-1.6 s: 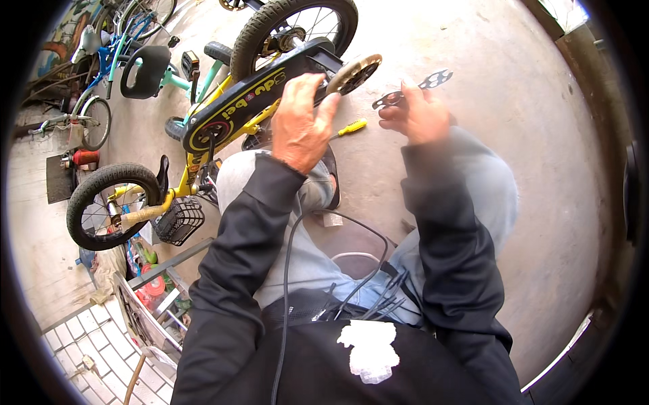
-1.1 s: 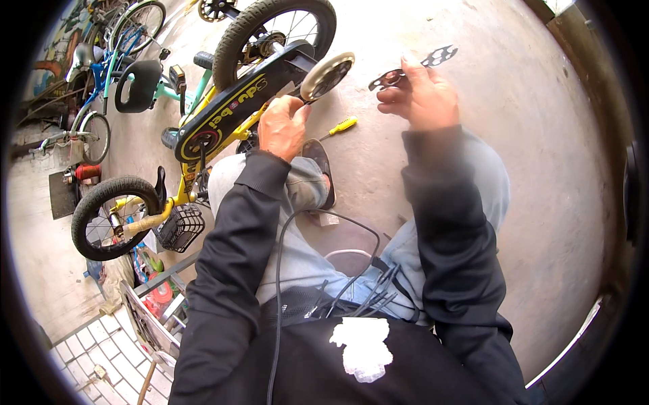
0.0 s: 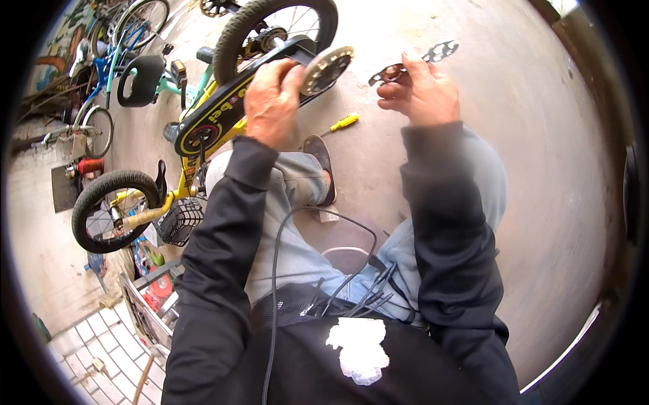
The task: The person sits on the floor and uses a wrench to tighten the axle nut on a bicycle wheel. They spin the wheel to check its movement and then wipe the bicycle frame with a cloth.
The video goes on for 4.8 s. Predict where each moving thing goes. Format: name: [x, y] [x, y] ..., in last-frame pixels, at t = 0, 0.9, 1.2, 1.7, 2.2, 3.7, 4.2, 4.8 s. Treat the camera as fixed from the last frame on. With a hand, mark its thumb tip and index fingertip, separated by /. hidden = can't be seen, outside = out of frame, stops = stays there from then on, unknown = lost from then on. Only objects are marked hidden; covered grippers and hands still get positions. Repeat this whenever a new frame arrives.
flat multi-hole wrench: [413, 63] [382, 61] [375, 56] [386, 67] [399, 67] [372, 83] [359, 59] [500, 110]
left hand: [299, 74]/[295, 69] [338, 72]/[329, 56] [316, 106]/[313, 94] [344, 64]/[330, 54] [342, 62]/[338, 54] [207, 181]/[199, 171] [155, 246]/[154, 236] [175, 238]/[174, 230]
right hand: [405, 52]/[393, 66] [372, 54]/[367, 68] [359, 56]/[357, 70] [382, 56]/[372, 72] [396, 57]/[382, 73] [366, 73]/[359, 85] [356, 47]/[345, 65] [502, 100]/[480, 105]

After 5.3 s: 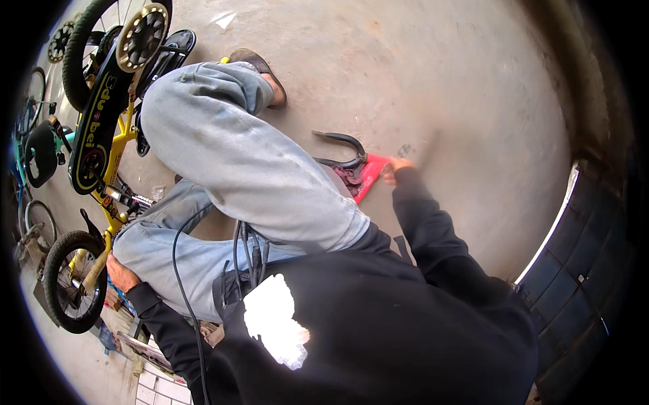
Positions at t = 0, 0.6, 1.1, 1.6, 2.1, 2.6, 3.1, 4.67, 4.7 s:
flat multi-hole wrench: [405, 153] [363, 119] hidden hidden hidden hidden [31, 171] [120, 183] [120, 183]
maroon cloth: [350, 177] [350, 177] [347, 174] [349, 176] [396, 191] [317, 46] [50, 253] [60, 146] [60, 139]
left hand: [112, 259]/[110, 252] [110, 259]/[111, 254] [114, 258]/[117, 254] [113, 260]/[119, 258] [115, 256]/[121, 255] [119, 247]/[122, 245] [127, 233]/[94, 223] [72, 161]/[69, 152] [68, 168]/[65, 162]
right hand: [389, 154]/[388, 162] [355, 122]/[354, 130] [350, 182]/[360, 182] [349, 182]/[360, 180] [418, 197]/[423, 201] [357, 35]/[364, 43] [76, 167]/[81, 160] [85, 106]/[73, 100] [83, 96]/[73, 87]

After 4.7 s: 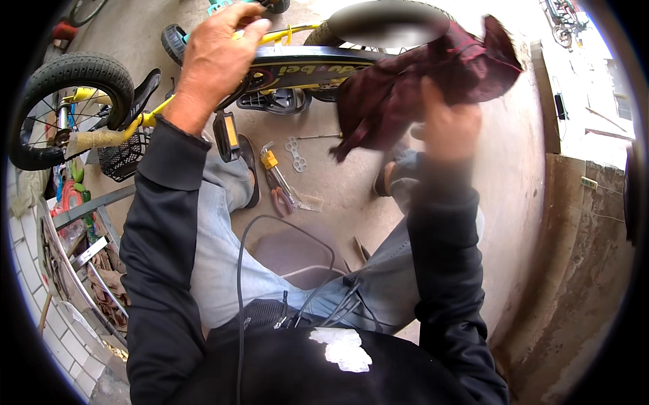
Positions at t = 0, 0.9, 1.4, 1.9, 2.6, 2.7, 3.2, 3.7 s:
yellow child's bicycle: [269, 73] [256, 76] [278, 71] [269, 73] [276, 71] [253, 66] [284, 64] [284, 64]
maroon cloth: [424, 83] [308, 38] [377, 53] [326, 50] [339, 87] [267, 104] [332, 89] [303, 130]
left hand: [275, 32]/[270, 19] [235, 32]/[232, 37] [241, 32]/[236, 35] [241, 34]/[234, 35] [245, 31]/[237, 33] [242, 31]/[234, 33] [296, 72]/[278, 38] [296, 140]/[304, 122]
right hand: [424, 76]/[432, 55] [285, 73]/[294, 56] [405, 63]/[410, 57] [344, 67]/[351, 55] [353, 80]/[346, 75] [293, 98]/[291, 90] [345, 82]/[341, 76] [311, 131]/[320, 123]

